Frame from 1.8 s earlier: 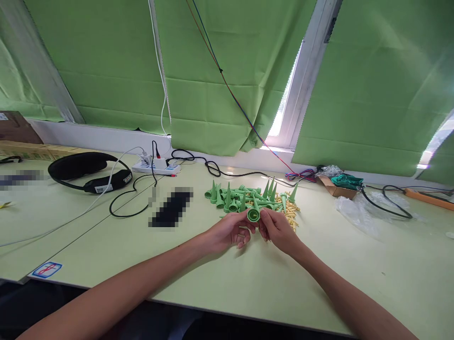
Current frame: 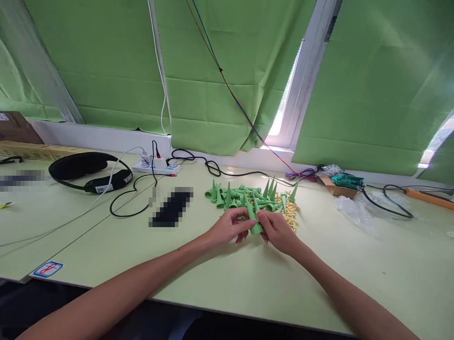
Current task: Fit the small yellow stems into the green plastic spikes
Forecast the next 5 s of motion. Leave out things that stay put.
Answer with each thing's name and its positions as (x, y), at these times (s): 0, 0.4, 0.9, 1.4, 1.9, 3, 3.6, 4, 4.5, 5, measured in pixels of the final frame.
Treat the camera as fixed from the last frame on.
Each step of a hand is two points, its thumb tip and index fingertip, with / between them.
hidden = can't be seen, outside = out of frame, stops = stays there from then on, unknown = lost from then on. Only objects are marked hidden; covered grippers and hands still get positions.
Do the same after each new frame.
left hand: (258, 220)/(257, 224) (258, 221)/(258, 224) (258, 221)/(257, 224) (259, 222)/(251, 228) (256, 226)/(247, 228) (256, 226)/(249, 229) (256, 226)/(252, 228) stops

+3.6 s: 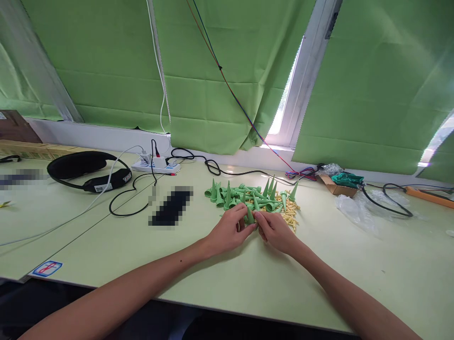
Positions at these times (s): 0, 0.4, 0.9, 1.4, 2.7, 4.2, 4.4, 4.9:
green plastic spike: (249, 217) (248, 217) (249, 217) (248, 217) (257, 213) (257, 217) stops
left hand: (256, 225)/(252, 227) (257, 225)/(255, 226) (256, 224)/(254, 226) (256, 224)/(253, 226) (252, 206)/(248, 218) (257, 210)/(257, 229) (256, 213)/(254, 228) (258, 221)/(248, 228)
right hand: (255, 213)/(263, 233) (255, 213)/(263, 233) (255, 213)/(263, 233) (255, 213)/(263, 233) (264, 202)/(266, 225) (261, 208)/(261, 227) (259, 210)/(262, 228) (256, 211)/(266, 231)

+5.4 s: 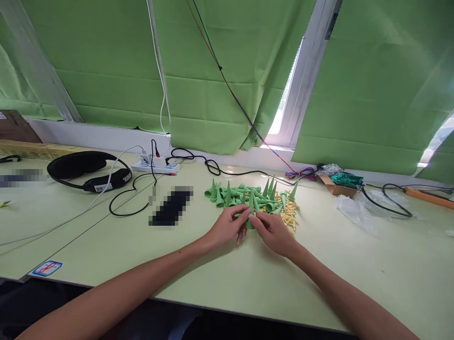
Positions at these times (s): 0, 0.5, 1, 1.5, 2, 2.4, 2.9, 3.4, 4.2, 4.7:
left hand: (254, 210)/(252, 220) (254, 211)/(248, 227) (254, 210)/(249, 224) (253, 221)/(246, 223) (253, 218)/(246, 206) (260, 253)/(254, 254) (258, 259)/(253, 258) (259, 257)/(253, 257) (254, 215)/(244, 231) (250, 208)/(246, 218)
right hand: (251, 217)/(265, 230) (245, 226)/(263, 236) (246, 224)/(264, 234) (264, 205)/(270, 214) (269, 208)/(265, 209) (267, 216)/(262, 210) (268, 217)/(261, 212) (268, 217)/(264, 217) (260, 210)/(259, 209) (256, 218)/(252, 216)

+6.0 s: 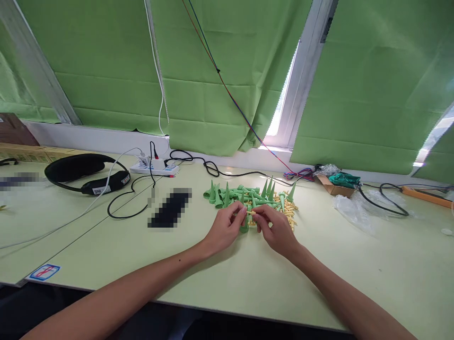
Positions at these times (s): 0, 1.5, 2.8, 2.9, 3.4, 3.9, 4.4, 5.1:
green plastic spike: (244, 225) (246, 221) (237, 208) (237, 208) (239, 209) stops
small yellow stem: (251, 213) (258, 204) (251, 209) (250, 210) (251, 214) stops
left hand: (247, 209)/(243, 221) (253, 226)/(252, 231) (247, 209)/(244, 213) (247, 209)/(244, 213) (249, 213)/(246, 216) stops
right hand: (256, 214)/(252, 216) (260, 208)/(258, 208) (260, 210)/(257, 212) (259, 210)/(256, 212) (255, 215)/(251, 218) stops

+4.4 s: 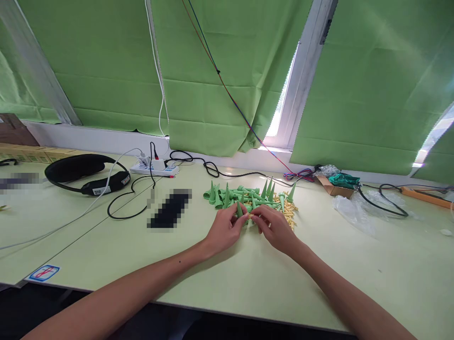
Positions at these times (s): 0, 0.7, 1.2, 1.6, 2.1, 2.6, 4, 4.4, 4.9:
right hand: (254, 216)/(252, 221) (255, 213)/(254, 219) (254, 216)/(256, 224) (255, 213)/(258, 225) (253, 219)/(252, 222) (252, 221)/(263, 231) (251, 222)/(253, 222) (252, 222)/(255, 226) (251, 221)/(258, 230)

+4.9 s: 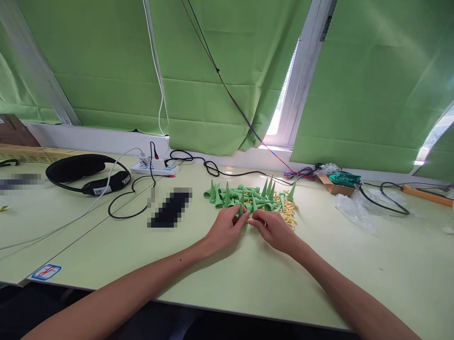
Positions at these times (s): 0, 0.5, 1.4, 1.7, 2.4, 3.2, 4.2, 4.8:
left hand: (250, 213)/(247, 222) (250, 211)/(247, 221) (256, 221)/(249, 219) (255, 221)/(251, 218) (250, 216)/(254, 219) (251, 219)/(255, 221) stops

